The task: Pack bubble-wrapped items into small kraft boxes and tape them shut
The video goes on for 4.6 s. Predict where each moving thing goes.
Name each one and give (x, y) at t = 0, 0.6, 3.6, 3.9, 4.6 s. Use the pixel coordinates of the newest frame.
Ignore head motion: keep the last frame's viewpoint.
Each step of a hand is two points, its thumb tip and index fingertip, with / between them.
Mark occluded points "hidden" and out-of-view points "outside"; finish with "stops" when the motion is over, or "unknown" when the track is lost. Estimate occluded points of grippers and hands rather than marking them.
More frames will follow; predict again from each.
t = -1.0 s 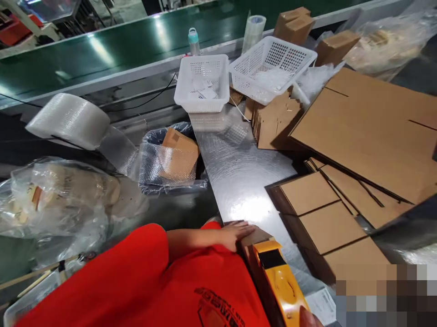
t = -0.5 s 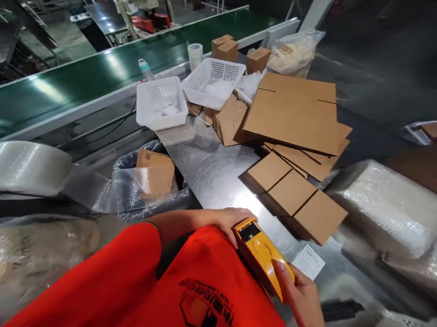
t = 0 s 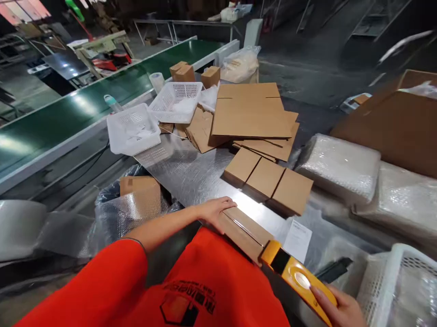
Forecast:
yellow tape dispenser: (254, 237) (256, 236) (328, 224) stops
small kraft box: (244, 233) (228, 211) (227, 228) (227, 226) (251, 249)
bubble-wrapped item: hidden hidden outside outside (362, 292)
left hand: (222, 237)/(236, 206) (215, 225)/(230, 199) (222, 207)/(221, 200) (220, 207)/(221, 201) (288, 264)/(289, 202)

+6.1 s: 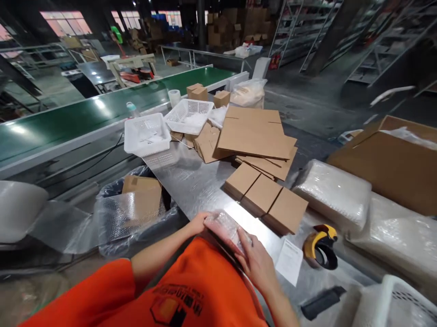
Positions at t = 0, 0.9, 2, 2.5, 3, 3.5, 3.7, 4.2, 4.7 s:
small kraft box: (225, 239) (235, 240) (238, 242) (229, 243) (232, 244) stops
bubble-wrapped item: (226, 229) (225, 234) (230, 236) (230, 240) (231, 241) (229, 249) hidden hidden hidden
left hand: (218, 224)/(219, 224) (218, 221)/(222, 213) (222, 218)/(224, 211) (220, 220)/(223, 211) (226, 235)/(229, 213) (219, 252)/(222, 233) (228, 238)/(224, 228) (218, 255)/(231, 239) (214, 253)/(230, 242)
right hand: (239, 250)/(235, 227) (231, 238)/(225, 227) (238, 243)/(233, 241) (254, 256)/(247, 239) (241, 243)/(257, 236) (247, 253)/(248, 257) (249, 251)/(248, 255) (247, 251)/(250, 244) (315, 246)/(315, 247)

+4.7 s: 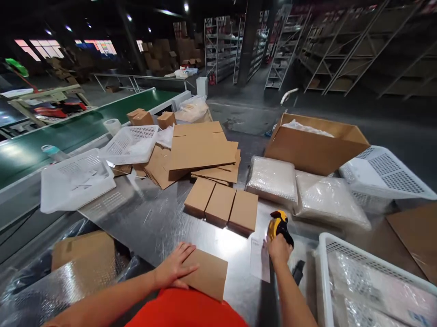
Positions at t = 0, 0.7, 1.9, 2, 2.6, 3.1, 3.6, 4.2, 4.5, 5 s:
yellow tape dispenser: (279, 228) (209, 268) (211, 273) (210, 272) (214, 272) (219, 273) (213, 272) (258, 299) (227, 277) (206, 263)
small kraft box: (203, 273) (201, 278) (202, 279) (202, 279) (202, 279) (205, 273) (203, 276) (207, 274) (187, 259) (167, 246)
left hand: (185, 292)/(199, 270) (198, 295)/(209, 268) (195, 252)/(193, 256) (190, 252)/(190, 254) (179, 247)/(179, 249) (190, 258)/(191, 253) (190, 293)/(192, 250) (192, 283)/(203, 248) (169, 264)/(183, 234) (172, 268)/(190, 237)
right hand: (271, 233)/(272, 233) (220, 270)/(226, 288) (215, 274)/(227, 291) (216, 271)/(226, 287) (215, 268)/(226, 283) (220, 270)/(231, 285) (217, 269)/(228, 286) (261, 299)/(273, 316) (233, 277)/(243, 293) (216, 263)/(224, 276)

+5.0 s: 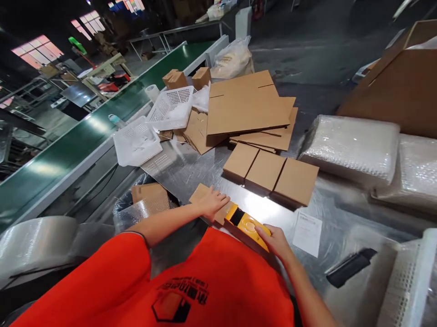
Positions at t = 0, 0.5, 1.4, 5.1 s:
small kraft box: (210, 204) (212, 206) (290, 276) hidden
left hand: (215, 223)/(230, 201) (218, 227)/(234, 202) (259, 260)/(278, 232) (151, 87)/(149, 82)
right hand: (259, 229)/(266, 241) (247, 218)/(253, 226) unknown

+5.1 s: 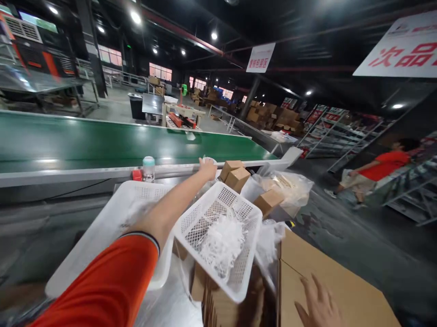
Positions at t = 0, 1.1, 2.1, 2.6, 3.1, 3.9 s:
small empty kraft box: (231, 168) (234, 168) (230, 167) (228, 165) (231, 171) (237, 181)
small empty kraft box: (238, 180) (238, 180) (238, 180) (238, 180) (238, 180) (247, 188)
small empty kraft box: (269, 202) (269, 202) (269, 202) (269, 202) (269, 202) (260, 196)
left hand: (214, 177)/(216, 169) (236, 182)/(237, 164) (233, 174)/(231, 169) (233, 174)/(227, 165) (232, 170)/(231, 163) (237, 183)/(237, 185)
right hand: (295, 283)/(295, 269) (270, 207)/(267, 201) (259, 199)/(258, 192) (258, 199)/(257, 193) (259, 200)/(258, 194) (260, 202)/(257, 192)

